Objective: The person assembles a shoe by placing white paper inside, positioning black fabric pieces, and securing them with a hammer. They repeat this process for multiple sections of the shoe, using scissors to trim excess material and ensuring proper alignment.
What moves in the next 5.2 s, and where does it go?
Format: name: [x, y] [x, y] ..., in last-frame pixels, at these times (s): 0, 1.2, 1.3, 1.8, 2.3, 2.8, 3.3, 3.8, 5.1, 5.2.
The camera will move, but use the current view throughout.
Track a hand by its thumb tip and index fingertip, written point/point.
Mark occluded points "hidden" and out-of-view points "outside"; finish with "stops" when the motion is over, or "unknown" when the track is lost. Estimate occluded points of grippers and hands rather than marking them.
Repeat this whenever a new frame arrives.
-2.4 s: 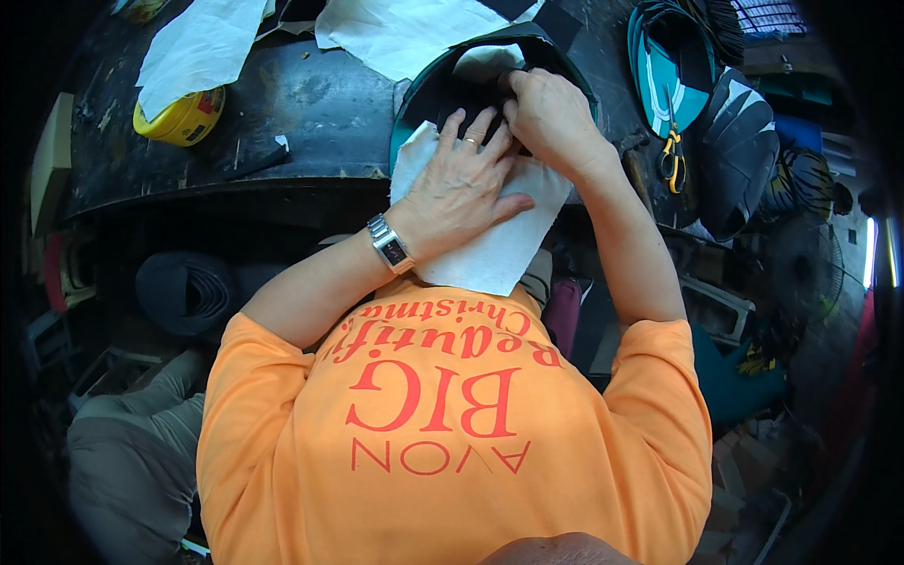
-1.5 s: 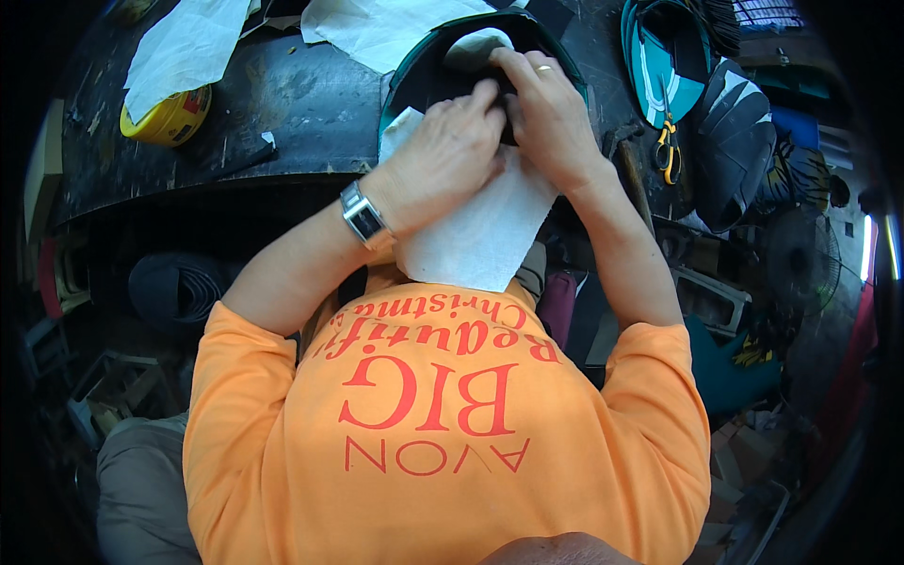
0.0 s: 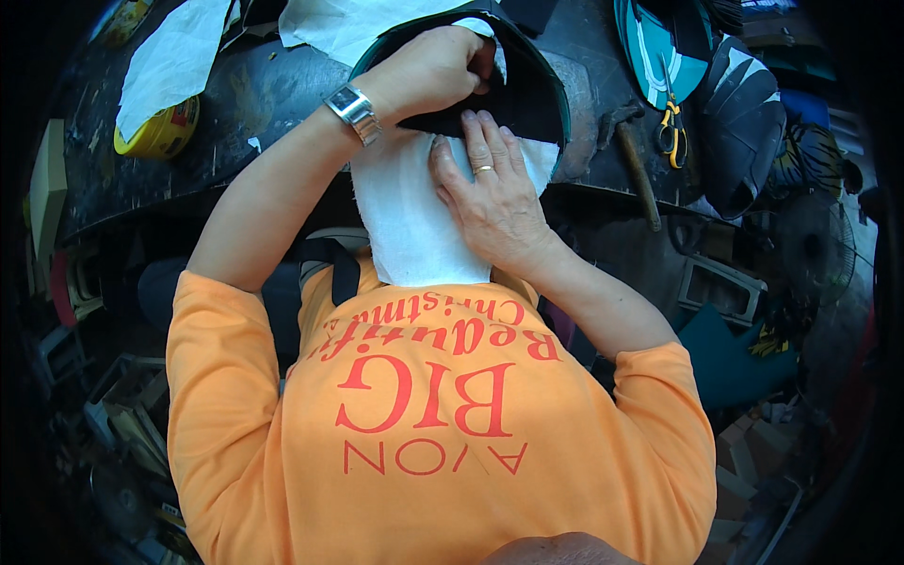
black and teal shoe upper with dark outer side: [473, 102] [469, 97] [469, 97] [466, 98] [466, 96] [465, 93] [472, 96] [540, 78] stops
white lining sheet: [431, 209] [455, 198] [455, 198] [453, 197] [454, 197] [455, 197] [461, 197] [560, 169] [586, 149] [591, 147]
left hand: [482, 81]/[483, 72] [501, 220]/[508, 146] [501, 221]/[510, 147] [502, 218]/[512, 153] [503, 219]/[513, 150] [506, 224]/[517, 149] [515, 219]/[526, 138] [460, 145]/[466, 100] [479, 145]/[482, 131] [483, 140]/[484, 124]
right hand: [452, 185]/[441, 146] [562, 151]/[544, 128] [566, 159]/[551, 138] [562, 143]/[555, 124] [558, 134]/[551, 114] [539, 106]/[540, 94] [565, 150]/[576, 132] [594, 63]/outside [506, 151]/[505, 108] [494, 155]/[502, 129]

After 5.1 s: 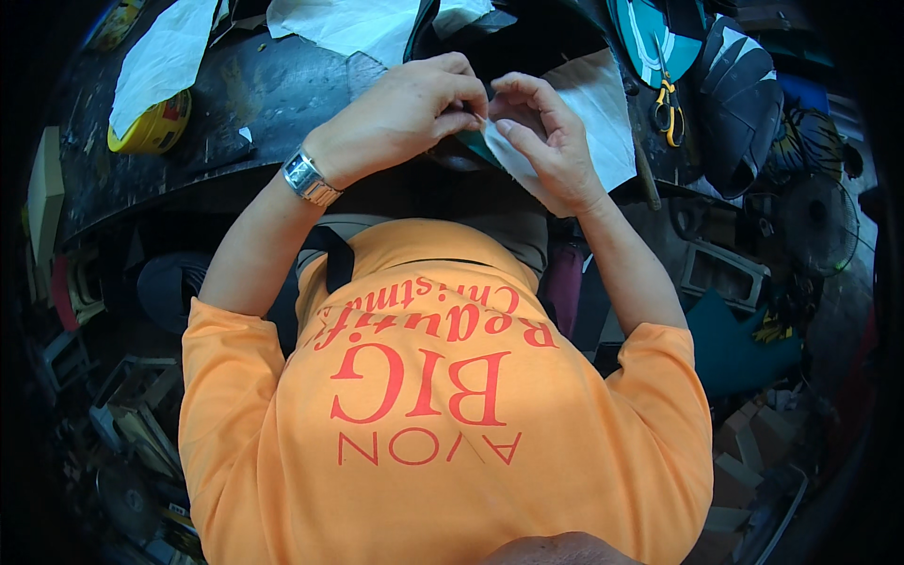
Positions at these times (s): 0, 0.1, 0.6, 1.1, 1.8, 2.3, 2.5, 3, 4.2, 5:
black and teal shoe upper with dark outer side: [530, 56] [526, 58] [508, 66] [505, 70] [503, 78] [496, 78] [495, 76] [505, 65] [495, 64] [496, 71]
white lining sheet: [579, 124] [584, 122] [582, 128] [563, 144] [547, 157] [542, 159] [535, 163] [530, 155] [543, 135] [520, 153]
claw hammer with wooden handle: [643, 167] [643, 167] [643, 167] [643, 167] [643, 167] [643, 167] [643, 167] [643, 167] [480, 122] [533, 99]
left hand: [470, 125]/[472, 111] [473, 119]/[473, 103] [446, 141]/[447, 115] [443, 76]/[430, 70] [433, 126]/[442, 102] [426, 156]/[447, 113] [424, 162]/[442, 115] outside [437, 35]/outside [476, 8]/outside
right hand: [497, 130]/[495, 87] [485, 134]/[492, 107] [488, 123]/[495, 106] [468, 172]/[469, 113] [440, 191]/[424, 134] [451, 193]/[443, 143] [455, 173]/[457, 109] [465, 162]/[474, 86] [484, 146]/[477, 111] [531, 122]/[528, 102]

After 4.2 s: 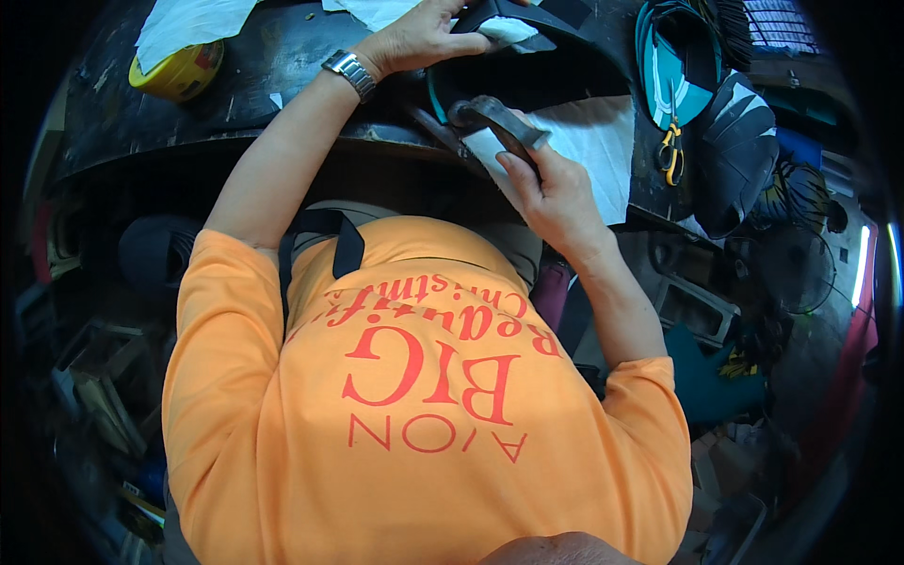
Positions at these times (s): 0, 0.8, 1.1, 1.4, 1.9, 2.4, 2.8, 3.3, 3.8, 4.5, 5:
black and teal shoe upper with dark outer side: [534, 85] [531, 90] [524, 93] [504, 96] [511, 106] [519, 112] [516, 113] [522, 116] [522, 114] [558, 111] [551, 116]
white lining sheet: [565, 158] [540, 171] [541, 171] [506, 191] [495, 204] [508, 205] [508, 204] [514, 210] [512, 206] [553, 195] [551, 196]
claw hammer with wooden handle: [514, 136] [562, 122] [542, 68] [628, 100] [548, 137] [587, 105] [594, 125] [592, 167] [614, 145] [614, 155] [572, 117]
left hand: [488, 45]/outside [529, 29]/[531, 4] [530, 27]/[539, 9] [508, 23]/[524, 6] [542, 46]/[537, 26] [573, 42]/[554, 33] [565, 42]/[543, 31] [577, 53]/[540, 31] [574, 55]/[540, 34] [573, 40]/[567, 28] [561, 46]/[559, 29]
right hand: [513, 159]/[512, 125] [556, 144]/[554, 125] [527, 93]/[531, 65] [579, 131]/[585, 91] [543, 168]/[548, 139] [570, 128]/[576, 100] [578, 158]/[580, 136] [583, 188]/[592, 159] [602, 162]/[616, 138] [605, 183]/[619, 153] [553, 147]/[570, 112]

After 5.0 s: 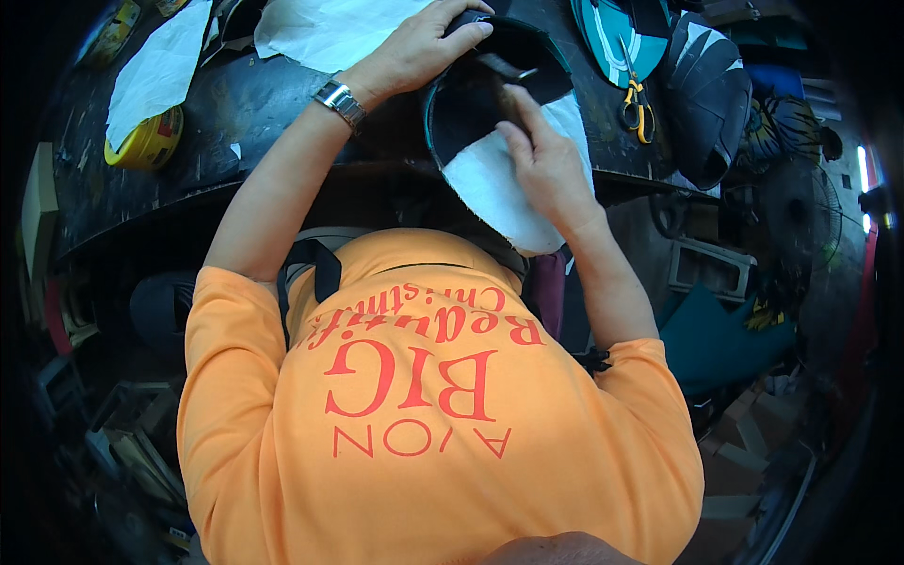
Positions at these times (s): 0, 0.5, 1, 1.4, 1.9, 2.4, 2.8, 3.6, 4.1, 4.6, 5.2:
black and teal shoe upper with dark outer side: [494, 102] [497, 102] [494, 99] [463, 108] [465, 112] [459, 46] [478, 82] [489, 98] [725, 132] [705, 107] [709, 106]
white lining sheet: [513, 181] [514, 179] [507, 185] [476, 197] [467, 205] [472, 156] hidden hidden hidden hidden hidden
claw hammer with wooden handle: [508, 96] [530, 129] [557, 135] [592, 113] [512, 152] [551, 122] [595, 114] [601, 129] stops
left hand: [482, 31]/[481, 14] [486, 42]/[482, 15] [492, 38]/[477, 14] [493, 45]/[463, 30] [486, 36]/[471, 23] outside [522, 185]/[560, 188] [357, 108]/[365, 98] [355, 118]/[361, 110] [358, 118]/[363, 110] [367, 121]/[370, 113]
right hand: [503, 131]/[512, 92] [532, 160]/[540, 120] [557, 174]/[567, 135] [569, 153]/[585, 114] [519, 179]/[523, 140] [543, 164]/[545, 134] [598, 134]/[613, 116] [555, 192]/[562, 172] [714, 208]/[725, 205] [680, 167]/[718, 161] [640, 110]/[645, 98]

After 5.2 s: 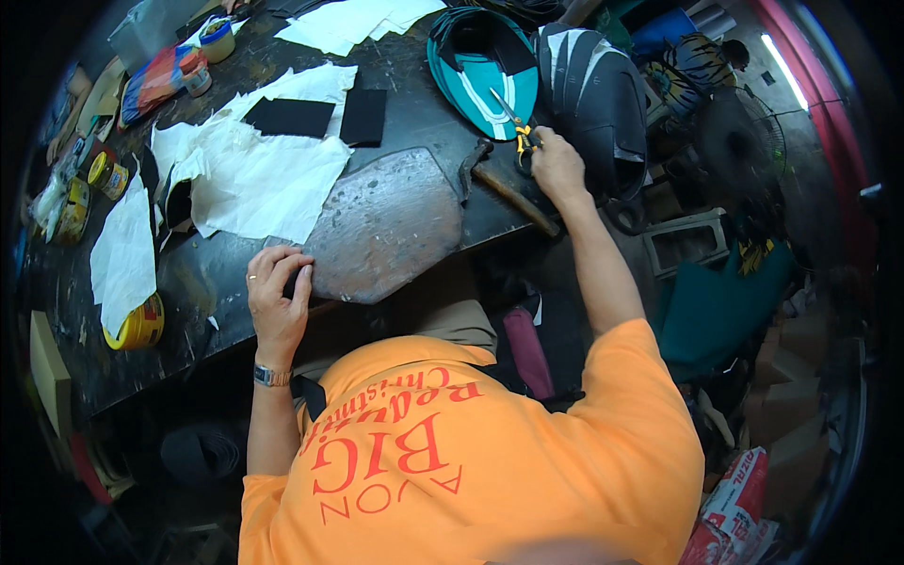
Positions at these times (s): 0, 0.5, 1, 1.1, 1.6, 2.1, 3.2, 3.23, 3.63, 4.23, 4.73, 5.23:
yellow-handled scissors: [521, 133] [518, 141] [518, 143] [529, 140] [544, 142] [551, 143] [532, 135] [513, 150] [414, 226] [400, 205] [416, 224] [416, 224]
teal and black shoe upper with white seam tape: [483, 71] [483, 71] [483, 71] [483, 71] [484, 69] [482, 71] [379, 218] [379, 219] [379, 215] [373, 219] stops
left hand: [305, 270]/[304, 262] [418, 145]/[420, 141] [442, 89]/[433, 81] [441, 88]/[431, 81] [440, 73]/[420, 57] [442, 67]/[432, 69] [319, 274]/[317, 271] [311, 271]/[309, 264] [300, 243]/[293, 197] [316, 286]/[324, 270] [318, 288]/[321, 271] [304, 282]/[312, 251]
right hand: [538, 148]/[539, 133] [531, 162]/[537, 143] [526, 169]/[535, 144] [531, 170]/[543, 144] [542, 168]/[557, 145] [546, 170]/[558, 147] [545, 170]/[552, 129] [535, 185]/[536, 139] [455, 262]/[441, 206] [415, 233]/[402, 212] [339, 288]/[331, 267] [339, 281]/[332, 273]

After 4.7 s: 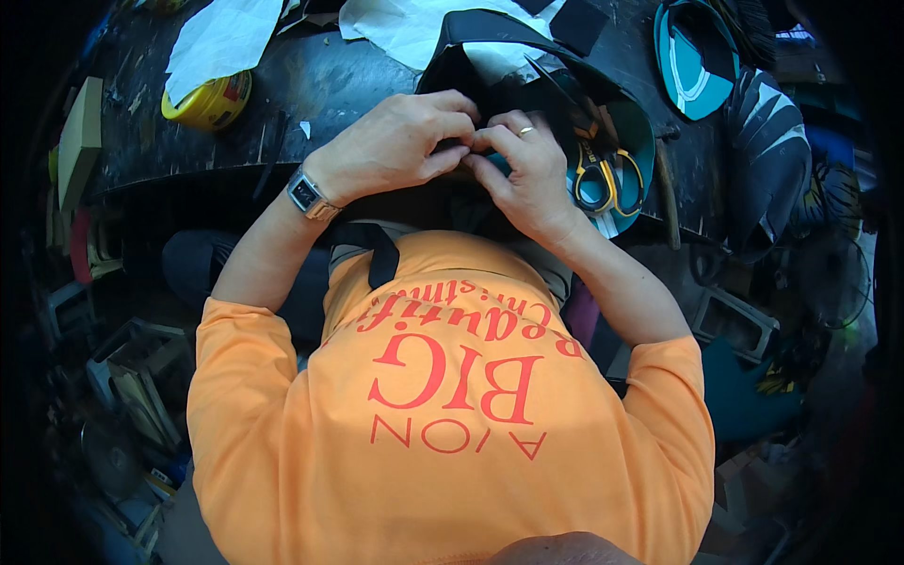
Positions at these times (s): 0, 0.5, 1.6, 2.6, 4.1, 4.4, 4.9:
left hand: [453, 151]/[467, 137] [440, 137]/[473, 111] [468, 136]/[469, 124] [453, 138]/[486, 117] [497, 131]/[510, 111] stops
right hand: [473, 164]/[479, 139] [478, 157]/[480, 145] [491, 135]/[492, 124] [476, 205]/[467, 194] [487, 201]/[477, 188] [580, 194]/[581, 167] [613, 181]/[616, 133]

